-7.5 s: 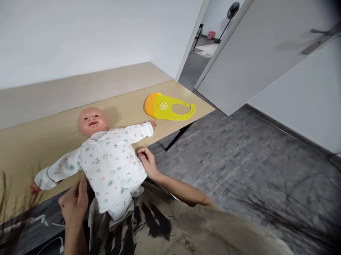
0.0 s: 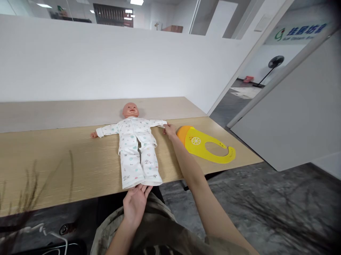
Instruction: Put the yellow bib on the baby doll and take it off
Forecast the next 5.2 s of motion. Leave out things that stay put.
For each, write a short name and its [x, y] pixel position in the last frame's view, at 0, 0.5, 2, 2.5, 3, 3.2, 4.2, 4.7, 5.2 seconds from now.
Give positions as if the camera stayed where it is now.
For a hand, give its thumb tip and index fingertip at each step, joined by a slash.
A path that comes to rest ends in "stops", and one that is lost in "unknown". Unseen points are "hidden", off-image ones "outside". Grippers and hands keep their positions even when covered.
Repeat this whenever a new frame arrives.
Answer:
left hand: [137, 186]/[138, 182] [139, 188]/[138, 187] [134, 197]/[140, 192] [140, 200]/[143, 190] [142, 194]/[143, 181] [144, 193]/[145, 181] [149, 195]/[151, 182] [150, 208]/[156, 193] [119, 149]/[115, 146]

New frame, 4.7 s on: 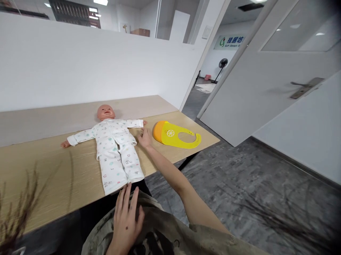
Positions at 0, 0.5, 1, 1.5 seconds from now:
left hand: [136, 206]/[138, 189] [97, 155]/[92, 153] [94, 153]/[91, 151] [93, 156]/[90, 157]

